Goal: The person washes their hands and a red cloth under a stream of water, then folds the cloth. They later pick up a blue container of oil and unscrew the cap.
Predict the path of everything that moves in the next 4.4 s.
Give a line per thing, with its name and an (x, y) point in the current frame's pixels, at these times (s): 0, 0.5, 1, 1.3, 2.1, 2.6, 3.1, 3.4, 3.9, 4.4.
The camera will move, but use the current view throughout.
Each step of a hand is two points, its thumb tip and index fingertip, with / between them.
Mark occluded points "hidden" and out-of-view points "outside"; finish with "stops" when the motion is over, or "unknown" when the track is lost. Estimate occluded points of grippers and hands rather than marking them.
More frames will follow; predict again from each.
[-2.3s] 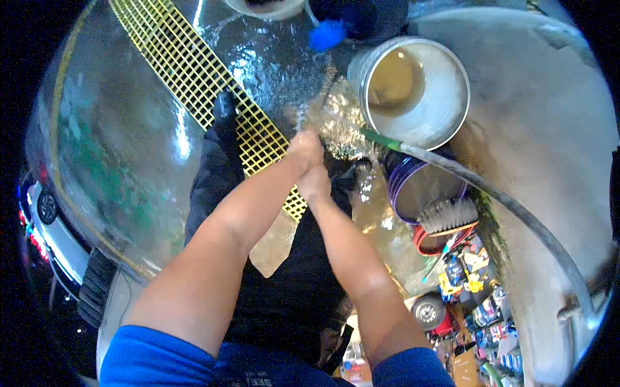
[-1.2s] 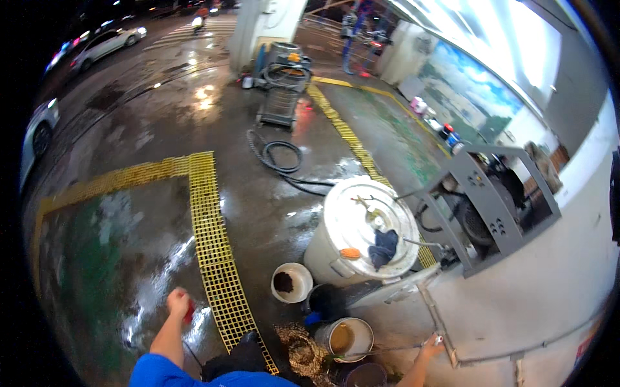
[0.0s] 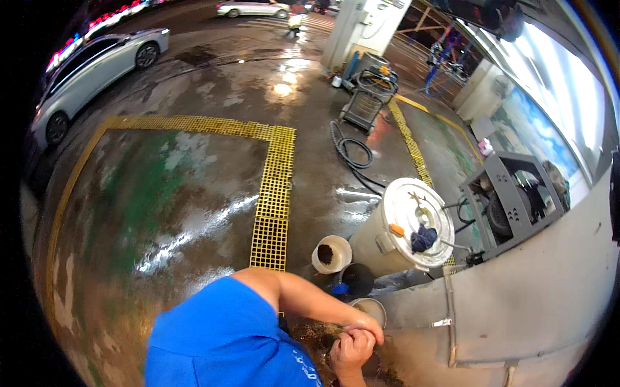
red cloth: hidden hidden hidden (371, 318) (343, 263) (403, 283) (375, 314) (369, 330) outside outside
left hand: (380, 336)/(371, 337) (370, 343)/(374, 341) (360, 304)/(357, 295) (370, 268)/(365, 274) (379, 289)/(376, 285) (418, 264)/(416, 275) (385, 316)/(390, 312) (381, 311)/(374, 332) outside outside
right hand: (344, 336)/(344, 335) (318, 314)/(322, 316) (320, 320)/(319, 314) (367, 316)/(378, 308) (337, 293)/(336, 281) (401, 289)/(413, 283) (384, 309)/(391, 302) (365, 329)/(379, 330) outside outside

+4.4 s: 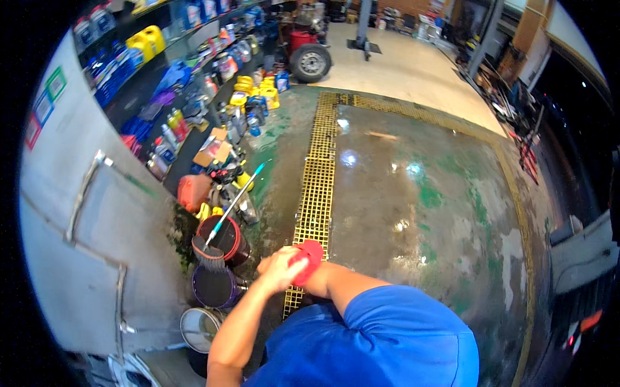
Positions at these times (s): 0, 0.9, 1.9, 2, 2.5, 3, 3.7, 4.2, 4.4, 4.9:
red cloth: (306, 259) (347, 148) (356, 96) (344, 88) (328, 73) (313, 91) (308, 68) (315, 97) (308, 105) (301, 94)
left hand: (305, 261)/(307, 253) (341, 135)/(349, 143) (353, 90)/(350, 87) (334, 76)/(343, 80) (319, 61)/(327, 64) (308, 82)/(313, 85) (290, 54)/(301, 59) (316, 108)/(318, 110) (309, 93)/(313, 94) (278, 98)/(281, 96)
right hand: (264, 283)/(271, 280) (308, 176)/(296, 176) (364, 76)/(353, 70) (359, 63)/(346, 54) (332, 73)/(328, 75) (312, 85)/(308, 90) (319, 65)/(311, 65) (312, 76)/(317, 72) (318, 100)/(318, 114) (314, 79)/(313, 84)

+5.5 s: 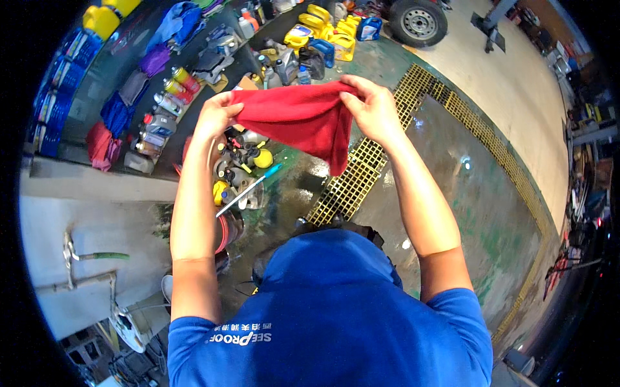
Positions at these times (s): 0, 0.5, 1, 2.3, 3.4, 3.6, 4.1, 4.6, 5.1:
red cloth: (302, 118) (285, 121) (296, 135) (307, 183) (222, 142) (154, 129) (94, 124) (95, 134) (95, 134)
left hand: (243, 102)/(246, 95) (210, 97)/(212, 95) (226, 137)/(228, 129) (272, 201)/(266, 194) (209, 146)/(214, 139) (143, 139)/(150, 131) (98, 132)/(90, 139) (243, 107)/(242, 101) outside
right hand: (345, 96)/(344, 78) (338, 89)/(339, 81) (341, 115)/(345, 111) (354, 173)/(351, 166) (293, 163)/(288, 155) (342, 159)/(343, 153) (356, 165)/(359, 165) (328, 138)/(330, 138) (351, 140)/(352, 141)

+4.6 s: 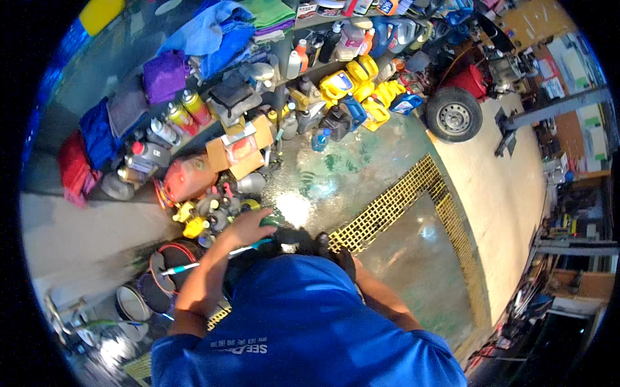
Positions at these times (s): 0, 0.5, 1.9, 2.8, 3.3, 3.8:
smartphone: hidden hidden (389, 231) (375, 233) stops
left hand: (274, 231)/(270, 210) (499, 301)/(558, 250) (378, 223)/(397, 232) (366, 227)/(387, 234) (364, 227)/(381, 231) (362, 226)/(380, 229)
right hand: (335, 259)/(335, 254) (354, 264)/(353, 261) (392, 254)/(405, 234) (382, 256)/(393, 237) (373, 260)/(384, 241) (383, 256)/(392, 240)

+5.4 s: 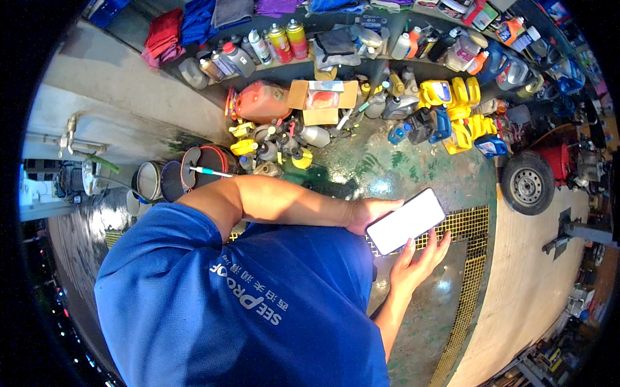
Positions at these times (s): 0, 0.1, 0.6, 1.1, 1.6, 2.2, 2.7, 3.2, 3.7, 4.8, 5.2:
smartphone: (406, 222) (406, 221) (403, 222) (404, 226) (402, 218) (405, 216) (403, 212) (404, 211) (406, 219) (399, 297) (419, 300)
left hand: (402, 202)/(415, 220) (402, 201)/(416, 220) (400, 203)/(413, 223) (400, 207)/(412, 225) (399, 198)/(414, 216) (401, 194)/(417, 214) (399, 190)/(418, 207) (397, 194)/(414, 211) (400, 200)/(415, 222) (441, 284)/(432, 283) (472, 256)/(463, 259)
right hand: (414, 240)/(434, 229) (414, 237)/(438, 226) (413, 233)/(441, 220) (408, 225)/(436, 209) (413, 235)/(437, 223) (385, 255)/(398, 241) (372, 260)/(383, 245) (392, 242)/(411, 230) (390, 247)/(420, 234) (391, 313)/(387, 307) (420, 297)/(413, 296)

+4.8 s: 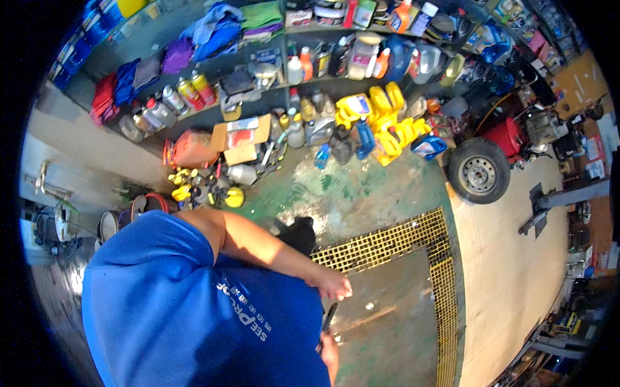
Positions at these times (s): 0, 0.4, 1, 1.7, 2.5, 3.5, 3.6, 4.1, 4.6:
smartphone: (329, 317) (357, 317) hidden hidden hidden hidden hidden hidden hidden
blue oil jug: hidden hidden hidden hidden hidden hidden hidden (508, 78) (506, 96)
left hand: (351, 295)/(349, 296) (392, 260)/(387, 265) (449, 196)/(446, 201) (560, 120)/(557, 96) (543, 95)/(541, 79) (450, 164)/(442, 164) (442, 165)/(436, 169) (432, 181)/(429, 182) (442, 166)/(433, 168)
right hand: (321, 334)/(320, 329) (356, 314)/(350, 314) (402, 280)/(398, 280) (450, 245)/(446, 241) (479, 236)/(477, 235) (509, 103)/(508, 104) (505, 97)/(504, 98) (505, 85)/(504, 85) (509, 92)/(509, 92)

